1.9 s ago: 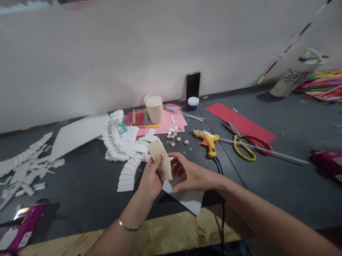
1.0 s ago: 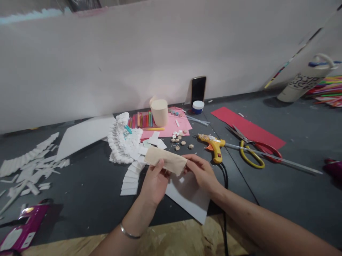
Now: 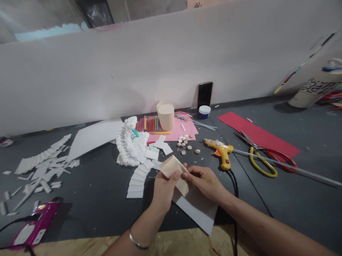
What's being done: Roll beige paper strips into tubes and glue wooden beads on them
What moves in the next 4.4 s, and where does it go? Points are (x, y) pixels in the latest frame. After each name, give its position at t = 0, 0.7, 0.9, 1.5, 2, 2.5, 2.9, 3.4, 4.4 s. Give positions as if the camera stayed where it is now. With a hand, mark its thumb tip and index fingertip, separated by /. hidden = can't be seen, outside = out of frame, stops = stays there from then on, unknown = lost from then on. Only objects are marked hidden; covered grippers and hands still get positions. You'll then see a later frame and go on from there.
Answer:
beige paper strip: (175, 171) (180, 172) (181, 172) (183, 171) (165, 167) (169, 170) (170, 170) (170, 171) (174, 165)
left hand: (181, 170)/(180, 163) (175, 172)/(167, 160) (188, 185)/(183, 173) (164, 163)/(159, 150) (164, 157)/(168, 155) (166, 160)/(171, 157) (167, 161)/(172, 158) (169, 162)/(174, 159) (177, 163)/(179, 163)
right hand: (183, 173)/(185, 181) (186, 173)/(189, 180) (188, 178)/(189, 181) (188, 170)/(192, 179) (187, 175)/(188, 182) (188, 175)/(184, 167) (189, 170)/(189, 170) (185, 173)/(185, 171) (189, 166)/(186, 165)

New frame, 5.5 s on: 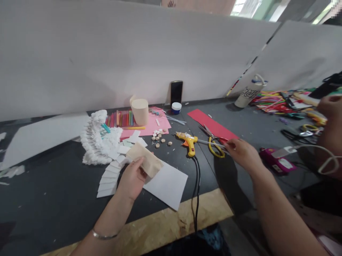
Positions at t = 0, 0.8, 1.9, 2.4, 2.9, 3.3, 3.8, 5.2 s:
beige paper strip: (144, 159) (150, 162) (141, 159) (143, 160) (149, 160) (146, 162) (147, 164) (149, 165)
red and yellow handled scissors: (215, 141) hidden (186, 201) (187, 196) (180, 192) (179, 196) (174, 210) (177, 216)
left hand: (144, 158)/(148, 152) (149, 160)/(153, 157) (144, 158)/(142, 155) (146, 158)/(144, 154) (153, 162)/(153, 155) (155, 165)/(150, 150) (156, 167)/(153, 153) (157, 170)/(156, 164)

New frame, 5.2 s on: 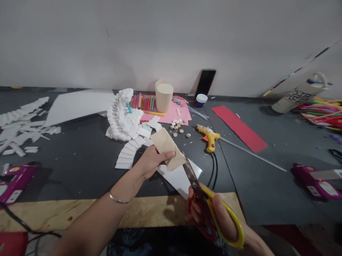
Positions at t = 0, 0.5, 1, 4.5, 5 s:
beige paper strip: (168, 148) (168, 148) (171, 150) (178, 164) (178, 165)
red and yellow handled scissors: (203, 199) (204, 199) (203, 190) hidden (201, 192)
left hand: (177, 154)/(175, 149) (177, 154)/(175, 149) (179, 157)/(178, 152) (186, 180)/(188, 166) (184, 182)/(188, 167)
right hand: (216, 196)/(192, 201) (217, 200)/(192, 198) (216, 184)/(190, 194) unknown

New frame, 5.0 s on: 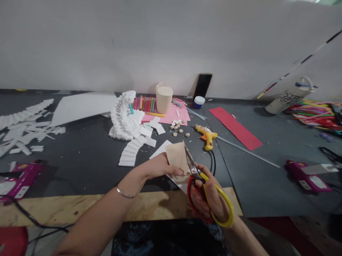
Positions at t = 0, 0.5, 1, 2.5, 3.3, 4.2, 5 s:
beige paper strip: (178, 161) (181, 173) (171, 145) (170, 146) (169, 145) (175, 160) (175, 159)
beige paper piece: hidden hidden hidden hidden (188, 128) (175, 131) (175, 131)
red and yellow handled scissors: (199, 182) (208, 188) (238, 170) (241, 168) stops
left hand: (184, 175)/(187, 163) (184, 184)/(189, 172) (172, 146)/(174, 144) (171, 147)/(175, 145) (171, 144)/(169, 144) (168, 165)/(169, 165) (163, 160)/(160, 162)
right hand: (204, 177)/(195, 169) (218, 179)/(198, 175) (233, 170)/(236, 163) (182, 153)/(182, 152) (191, 124)/(192, 126) (188, 162)/(185, 163) (187, 160)/(189, 162)

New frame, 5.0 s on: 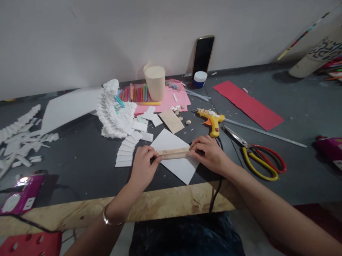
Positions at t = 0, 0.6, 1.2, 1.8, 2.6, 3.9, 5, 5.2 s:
left hand: (162, 156)/(159, 158) (161, 154)/(157, 158) (161, 154)/(157, 157) (160, 153)/(156, 158) (157, 152)/(155, 155) (158, 151)/(155, 156) (157, 152)/(163, 152) (158, 152)/(168, 149)
right hand: (188, 152)/(192, 154) (187, 153)/(196, 155) (188, 151)/(193, 153) (187, 150)/(195, 154) (187, 149)/(189, 147) (187, 148)/(191, 151) (187, 147)/(194, 153) (188, 146)/(194, 151)

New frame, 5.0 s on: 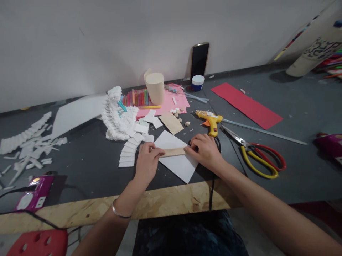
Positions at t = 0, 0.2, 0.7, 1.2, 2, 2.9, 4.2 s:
left hand: (158, 152)/(164, 153) (159, 152)/(168, 150) (160, 153)/(168, 149) (159, 154)/(168, 149) (183, 178)/(179, 155) (183, 176)/(180, 155) (168, 161)/(167, 157)
right hand: (187, 147)/(194, 152) (187, 147)/(193, 151) (180, 167)/(173, 155) (180, 164)/(176, 156) (192, 148)/(189, 146) (207, 136)/(201, 128) (190, 153)/(188, 139)

